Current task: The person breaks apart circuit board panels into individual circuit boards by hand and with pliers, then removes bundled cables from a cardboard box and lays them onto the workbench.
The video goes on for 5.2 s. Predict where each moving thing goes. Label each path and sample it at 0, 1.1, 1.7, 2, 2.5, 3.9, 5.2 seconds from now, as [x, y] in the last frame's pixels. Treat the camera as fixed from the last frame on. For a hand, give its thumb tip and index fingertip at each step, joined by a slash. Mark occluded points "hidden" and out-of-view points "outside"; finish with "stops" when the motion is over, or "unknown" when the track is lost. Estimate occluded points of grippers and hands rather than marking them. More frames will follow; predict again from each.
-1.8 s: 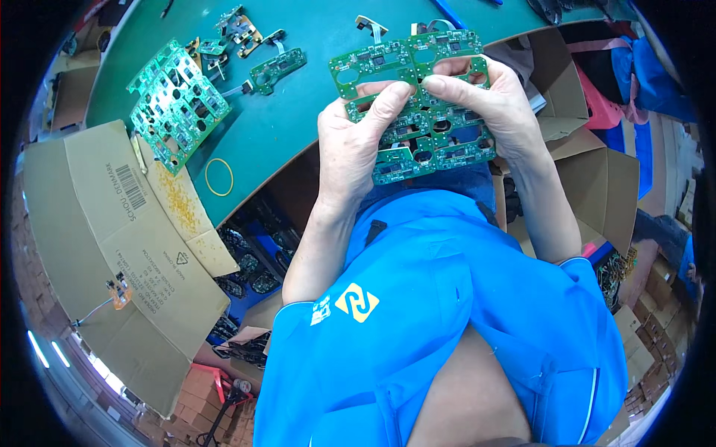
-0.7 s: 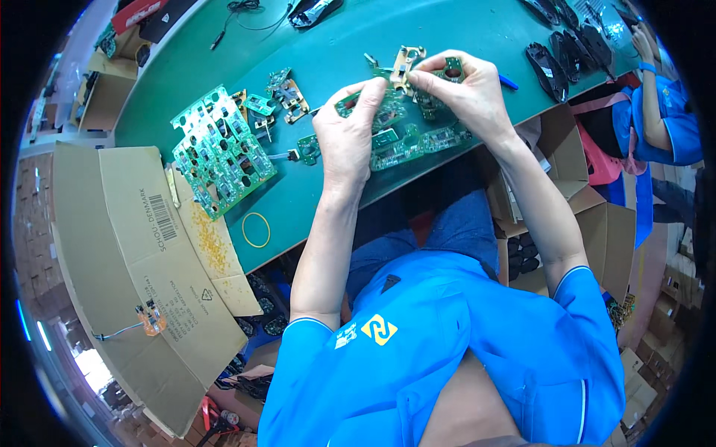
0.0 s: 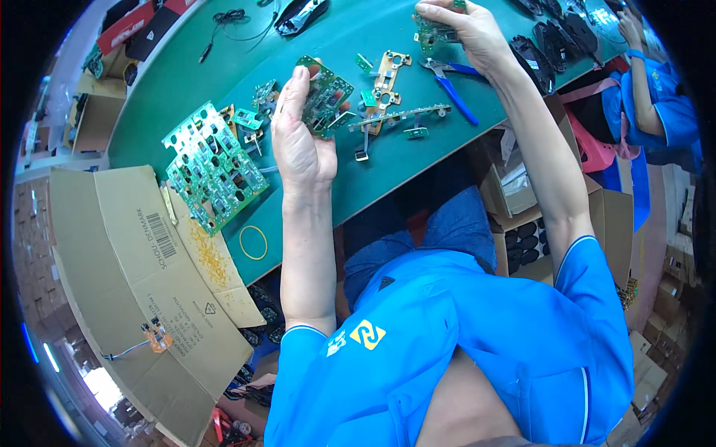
green circuit board panel section: [324, 95] [402, 41] hidden hidden hidden hidden hidden
green circuit board panel section: [439, 27] [444, 50] stops
brown circuit board strip: [403, 116] [432, 90] [431, 187] [405, 200] [383, 164] [373, 173] [355, 184]
small brown circuit board with green tab: hidden hidden hidden [451, 161] [427, 137] [413, 171] [397, 154]
left hand: [295, 75]/[310, 65] [384, 23]/[376, 5] [405, 187]/[419, 176] [388, 186]/[411, 183] [361, 161]/[387, 138] [390, 167]/[393, 151] [369, 177]/[371, 158]
right hand: [419, 9]/[414, 7] [464, 94]/[453, 95] [457, 157]/[444, 161] [458, 147]/[440, 152] [459, 128]/[430, 124] [434, 166]/[415, 146] [439, 165]/[423, 157]

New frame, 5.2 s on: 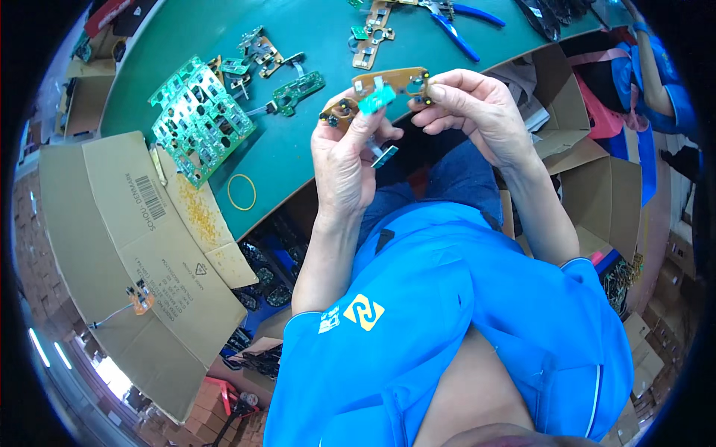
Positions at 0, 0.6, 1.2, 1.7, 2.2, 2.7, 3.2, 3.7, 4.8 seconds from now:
green circuit board panel section: hidden hidden outside outside outside outside [419, 4] outside outside
brown circuit board strip: [345, 112] [357, 107] [342, 104] [306, 90] [322, 78] [324, 82] [337, 44] outside outside
small brown circuit board with green tab: [392, 85] [412, 44] [379, 87] [339, 72] [352, 63] [349, 71] [354, 47] outside outside
left hand: [362, 109]/[364, 93] [317, 102]/[363, 71] [358, 102]/[360, 81] [326, 84]/[322, 73] [335, 74]/[338, 63] [328, 80]/[334, 68] [344, 27]/[346, 16] outside [433, 11]/outside
right hand: [439, 93]/[420, 89] [462, 65]/[436, 64] [425, 97]/[413, 93] [435, 41]/[441, 55] outside outside outside outside [451, 13]/outside

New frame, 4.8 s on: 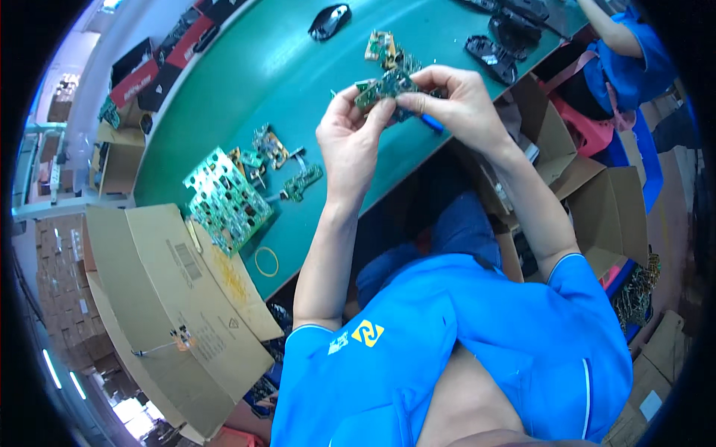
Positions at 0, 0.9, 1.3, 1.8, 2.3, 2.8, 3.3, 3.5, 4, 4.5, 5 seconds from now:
green circuit board panel section: [388, 89] [395, 98] [395, 89] [388, 85] [376, 80] [328, 81] [347, 59] [345, 60] stops
green circuit board panel section: [407, 72] [407, 72] [407, 72] [407, 72] [407, 72] [407, 72] [407, 72] [404, 56] [397, 109] [408, 153] [391, 149]
left hand: [390, 107]/[377, 88] [399, 109]/[377, 84] [402, 105]/[375, 79] [394, 99]/[365, 75] [386, 91]/[354, 70] [321, 70]/[313, 56] [354, 51]/[344, 37] [370, 56]/[361, 40] [376, 101]/[375, 83] [395, 177]/[375, 158] [400, 167]/[385, 155]
right hand: [404, 104]/[399, 91] [414, 108]/[408, 94] [413, 101]/[410, 85] [407, 96]/[406, 77] [395, 91]/[396, 76] [432, 29]/[428, 25] [408, 77]/[415, 38] [413, 78]/[411, 41] [410, 118]/[387, 72] [425, 154]/[416, 141] [410, 159]/[404, 141]

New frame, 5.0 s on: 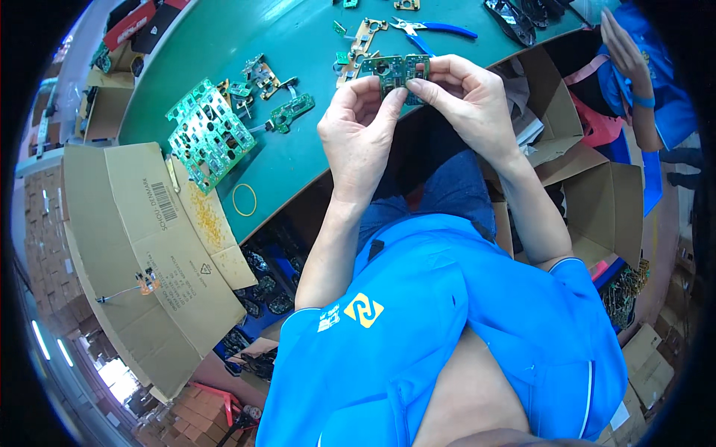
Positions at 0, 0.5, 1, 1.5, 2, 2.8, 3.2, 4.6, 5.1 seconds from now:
green circuit board panel section: [395, 76] [384, 52] [387, 1] outside hidden hidden hidden hidden hidden
brown circuit board strip: [360, 47] [360, 47] [360, 47] [360, 47] [364, 46] [352, 45] [398, 63] outside outside
left hand: [403, 96]/[387, 83] [392, 74]/[377, 65] [389, 22]/[373, 18] outside [357, 80]/[333, 51] [325, 63]/[319, 53] [375, 80]/[368, 61] [310, 141]/[315, 120] [261, 165]/[257, 150]
right hand: [415, 87]/[411, 70] [405, 64]/[402, 49] [399, 13]/outside outside [392, 20]/[376, 8] [397, 38]/[364, 22] [431, 54]/[412, 41] [340, 56]/[334, 47] [326, 92]/[322, 85]

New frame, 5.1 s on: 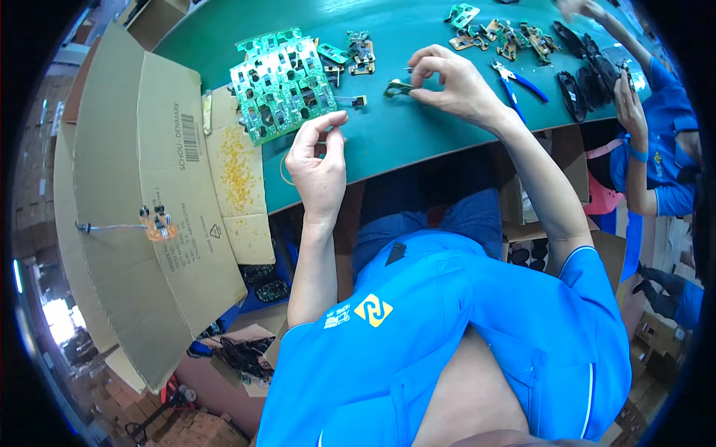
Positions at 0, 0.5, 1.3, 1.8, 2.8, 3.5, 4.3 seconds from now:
small green circuit board with ribbon cable: [401, 88] [351, 37] hidden hidden hidden hidden hidden
bundle of black cables with circuit boards: hidden hidden [96, 304] [96, 304] [128, 273] [76, 302] [31, 258]
left hand: [336, 135]/[343, 118] [271, 116]/[255, 96] [106, 388]/[100, 363] [166, 217]/[171, 225] [194, 262]/[191, 261] [131, 261]/[136, 259] unknown
right hand: [421, 94]/[421, 87] [358, 53]/[363, 37] [208, 61]/[189, 67] [346, 58]/[329, 54] [384, 67]/[371, 60] [396, 76]/[383, 67] [404, 82]/[390, 75]

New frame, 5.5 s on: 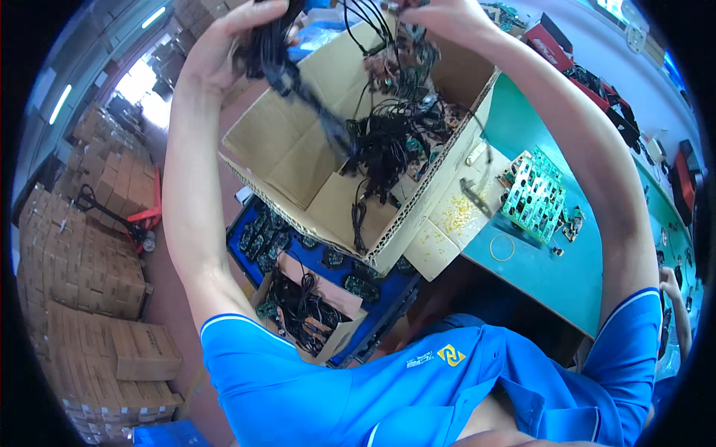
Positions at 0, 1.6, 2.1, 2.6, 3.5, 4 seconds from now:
bundle of black cables with circuit boards: [285, 39] hidden [673, 156] [597, 195] [580, 203] [592, 230]
single black cable with circuit board: hidden hidden hidden [637, 244] [655, 243] [663, 186]

